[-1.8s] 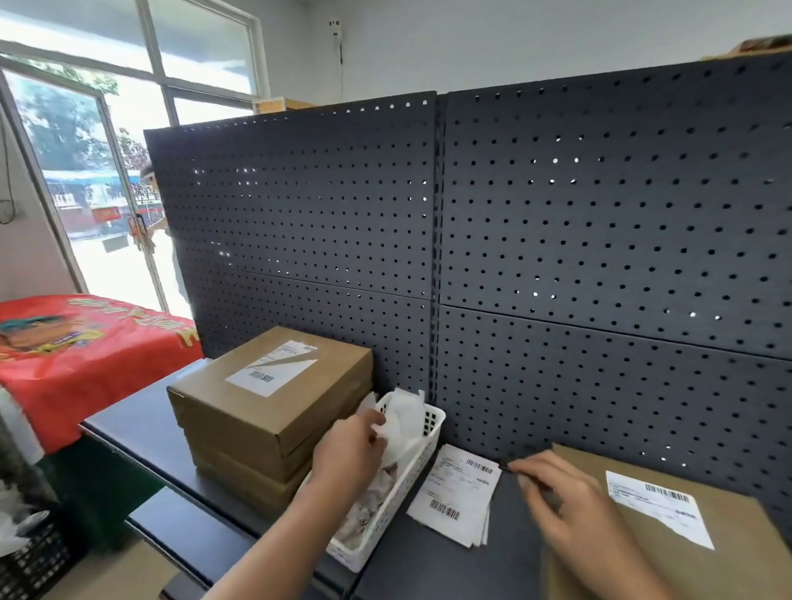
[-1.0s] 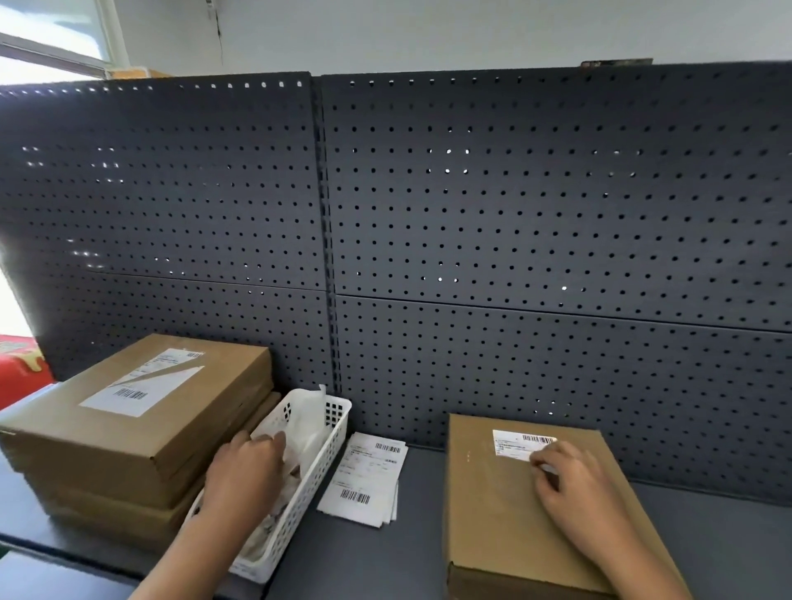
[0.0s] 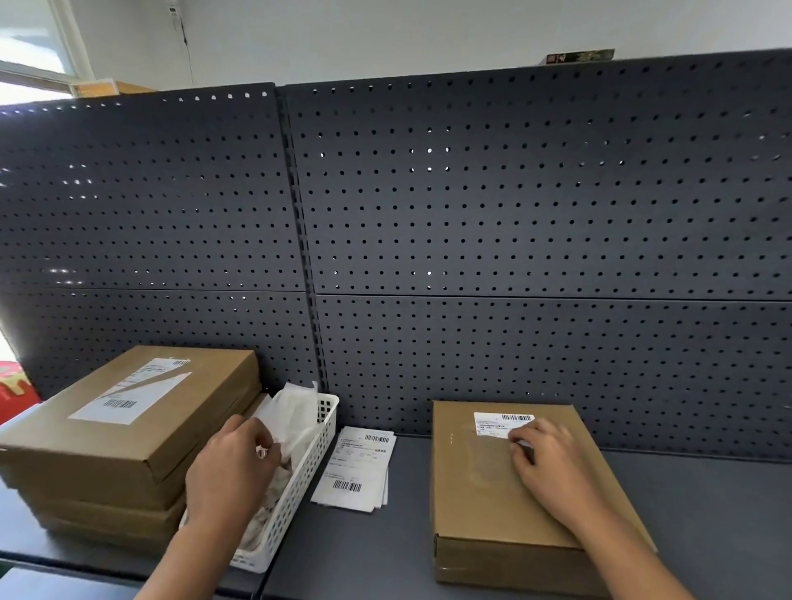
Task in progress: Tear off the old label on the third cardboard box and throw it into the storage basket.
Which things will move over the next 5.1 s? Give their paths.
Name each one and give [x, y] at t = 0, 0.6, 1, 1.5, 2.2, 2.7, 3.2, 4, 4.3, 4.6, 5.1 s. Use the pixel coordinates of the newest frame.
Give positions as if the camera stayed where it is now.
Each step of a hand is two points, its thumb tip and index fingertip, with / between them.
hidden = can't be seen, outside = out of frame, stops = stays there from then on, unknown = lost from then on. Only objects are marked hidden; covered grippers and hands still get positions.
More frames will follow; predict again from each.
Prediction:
torn old shipping label: [502, 424] [502, 424] [502, 424] [502, 424] [482, 420] stops
left hand: [278, 447]/[271, 451] [427, 448]/[432, 441] [484, 470]/[483, 452] [486, 473]/[481, 465] [480, 470]/[480, 461] stops
right hand: [513, 441]/[507, 432] [510, 439]/[505, 434] [493, 423]/[488, 419] [476, 411]/[477, 416] [477, 431]/[477, 427] [474, 427]/[493, 442] [481, 427]/[494, 443] [483, 421]/[483, 433] [475, 428]/[489, 441] [478, 427]/[499, 443] [477, 424]/[482, 428]

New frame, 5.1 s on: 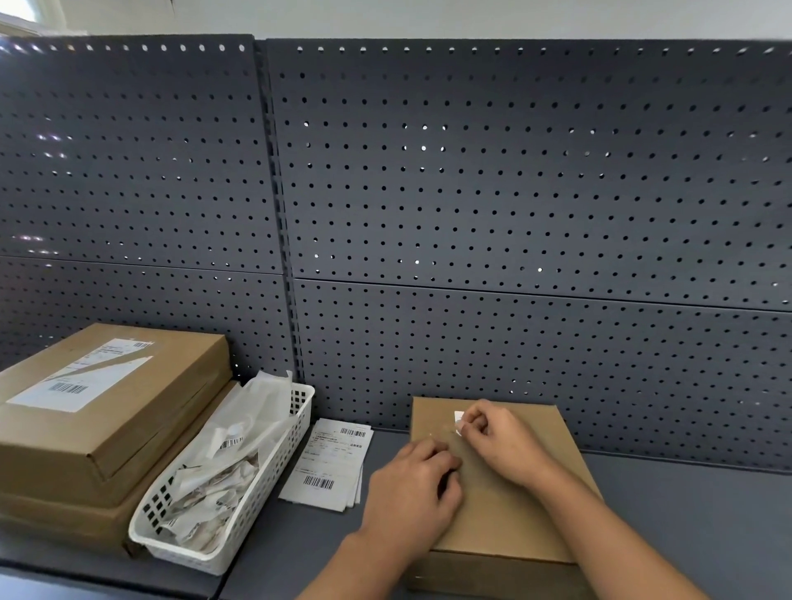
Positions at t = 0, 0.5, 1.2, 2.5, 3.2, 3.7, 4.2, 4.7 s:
torn old shipping label: [460, 421] [465, 420] [464, 416] [574, 408] [487, 414] [423, 438] [402, 452] [349, 478]
left hand: [458, 471]/[459, 458] [457, 473]/[461, 462] [460, 474]/[461, 461] [492, 475]/[477, 436] [473, 435]/[476, 424] [433, 445]/[433, 431] [396, 451]/[438, 446] [344, 449]/[368, 443]
right hand: [458, 424]/[463, 428] [464, 425]/[469, 432] [464, 418]/[479, 429] [589, 414]/[601, 427] [529, 400]/[525, 407] [447, 449]/[440, 423] [418, 442]/[410, 427] [360, 453]/[340, 472]

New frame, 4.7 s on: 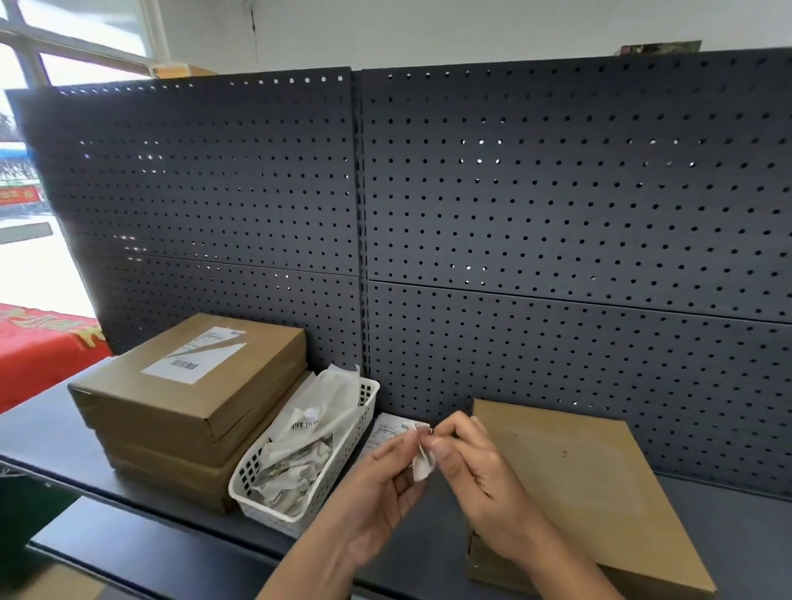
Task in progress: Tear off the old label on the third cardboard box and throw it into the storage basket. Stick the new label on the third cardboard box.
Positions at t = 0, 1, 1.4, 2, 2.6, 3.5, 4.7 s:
torn old shipping label: [422, 461] hidden hidden [325, 425] stops
new white shipping label: [389, 434] [389, 434] [389, 434] [389, 434] [396, 448] [490, 415] [534, 414]
left hand: [417, 435]/[436, 434] [310, 413]/[320, 409] [297, 443]/[319, 443] [305, 419]/[319, 415] [394, 493]/[403, 462] [470, 419]/[481, 408] [537, 444]/[537, 408]
right hand: [434, 438]/[414, 455] [488, 454]/[480, 433] [487, 454]/[481, 434] [489, 455]/[481, 433] [487, 456]/[479, 437] [526, 443]/[514, 422] [551, 432]/[536, 413]

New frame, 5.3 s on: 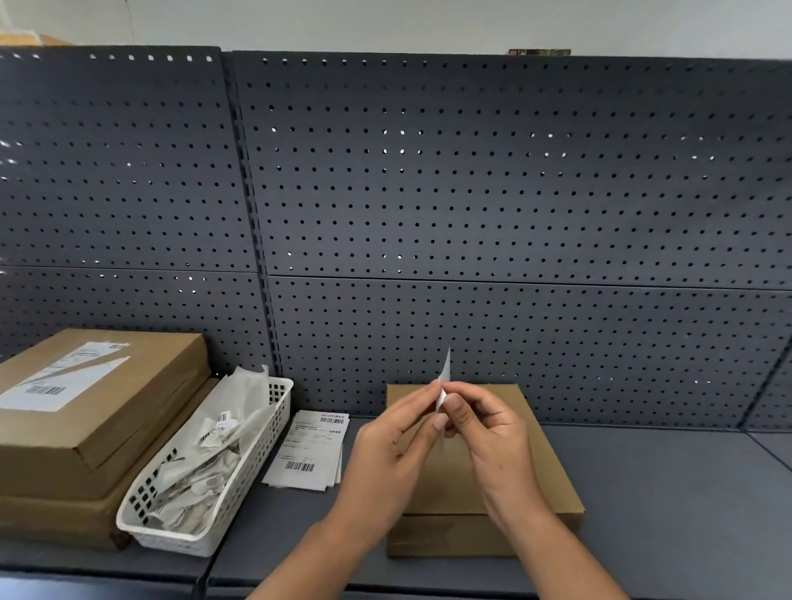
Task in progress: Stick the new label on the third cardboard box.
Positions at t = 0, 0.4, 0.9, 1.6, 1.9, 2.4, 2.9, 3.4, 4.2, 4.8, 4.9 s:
new white shipping label: [443, 384] [449, 383] [461, 383] [458, 389] [461, 386] [454, 411] [433, 400] [439, 397] [385, 408] [311, 358] [279, 354]
white label backing paper: hidden hidden hidden hidden hidden [437, 417] [443, 417] [465, 405] [476, 412] [474, 390] [455, 386]
left hand: [440, 419]/[439, 381] [447, 418]/[447, 380] [449, 420]/[456, 386] [445, 420]/[453, 389] [442, 421]/[449, 392] [418, 406]/[434, 413] [395, 395]/[419, 399] [415, 411]/[415, 409] [349, 410]/[356, 413] [262, 389]/[272, 388] [229, 388]/[239, 387]
right hand: [449, 398]/[441, 386] [457, 396]/[448, 387] [459, 396]/[452, 403] [453, 398]/[447, 403] [451, 401]/[443, 407] [450, 414]/[448, 420] [474, 414]/[459, 410] [453, 423]/[482, 375] [506, 406]/[514, 393] [499, 392]/[494, 391] [474, 388]/[467, 380]

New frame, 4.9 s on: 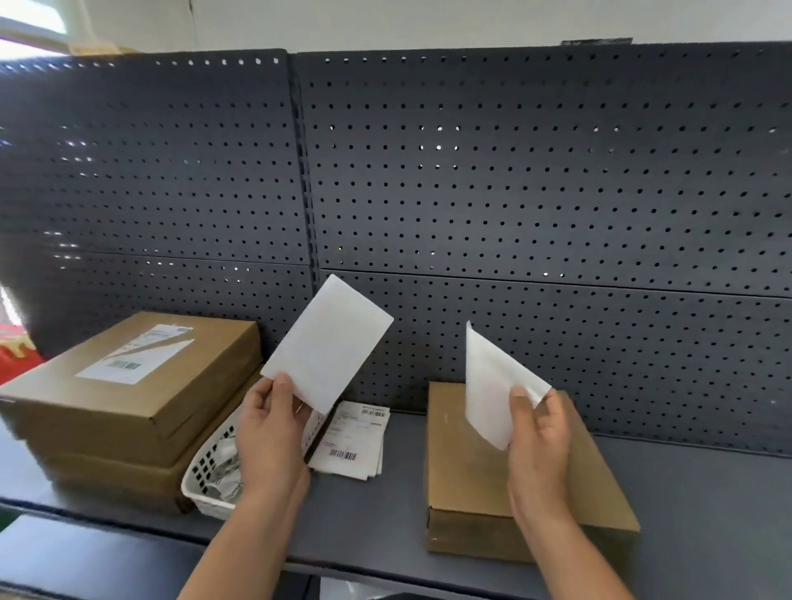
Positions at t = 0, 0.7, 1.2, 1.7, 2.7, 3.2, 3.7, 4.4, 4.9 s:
new white shipping label: [327, 344] [145, 349] [137, 344] [138, 330] [204, 332] [346, 327] [441, 364] [509, 379] [512, 391]
white label backing paper: [499, 386] [311, 367] [293, 402] [288, 409] [291, 399] stops
left hand: [281, 374]/[289, 374] [74, 399]/[85, 393] [58, 386]/[74, 381] [64, 370]/[77, 363] [143, 365]/[157, 358] [305, 360]/[317, 345] [438, 418]/[435, 372] [475, 381]/[457, 359] [491, 410]/[486, 393]
right hand: [520, 389]/[512, 381] [294, 389]/[283, 384] [252, 437]/[258, 442] [252, 447]/[253, 443] [292, 361]/[274, 357] [367, 332]/[346, 343] [454, 359]/[440, 359] [534, 381]/[526, 363] [540, 405]/[539, 403]

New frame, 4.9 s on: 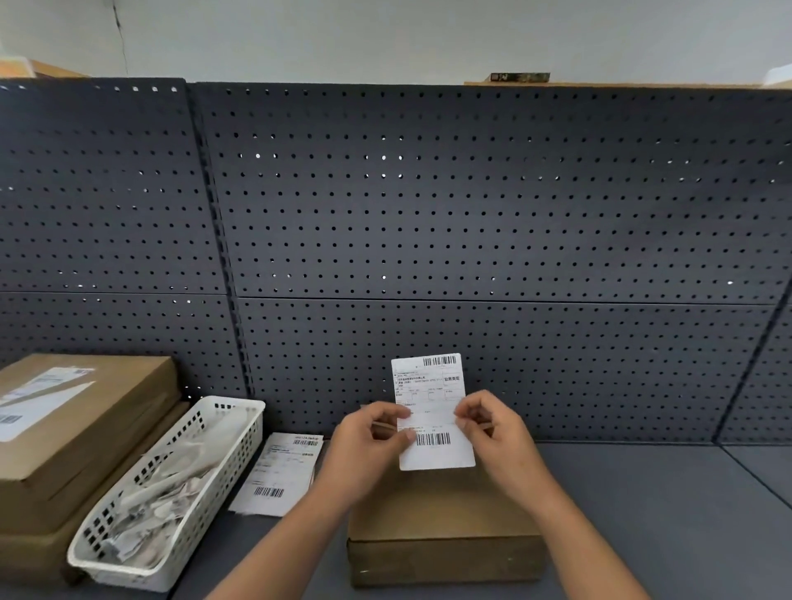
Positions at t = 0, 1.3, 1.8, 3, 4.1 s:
new white shipping label: [433, 411] [433, 441] [434, 441] [433, 445] [433, 455]
left hand: [413, 431]/[409, 415] [416, 465]/[413, 436] [432, 481]/[416, 435] [429, 444]/[408, 436] [417, 427]/[396, 404]
right hand: [461, 422]/[458, 421] [435, 479]/[454, 451] [423, 480]/[454, 426] [444, 437]/[464, 441] [431, 419]/[465, 425]

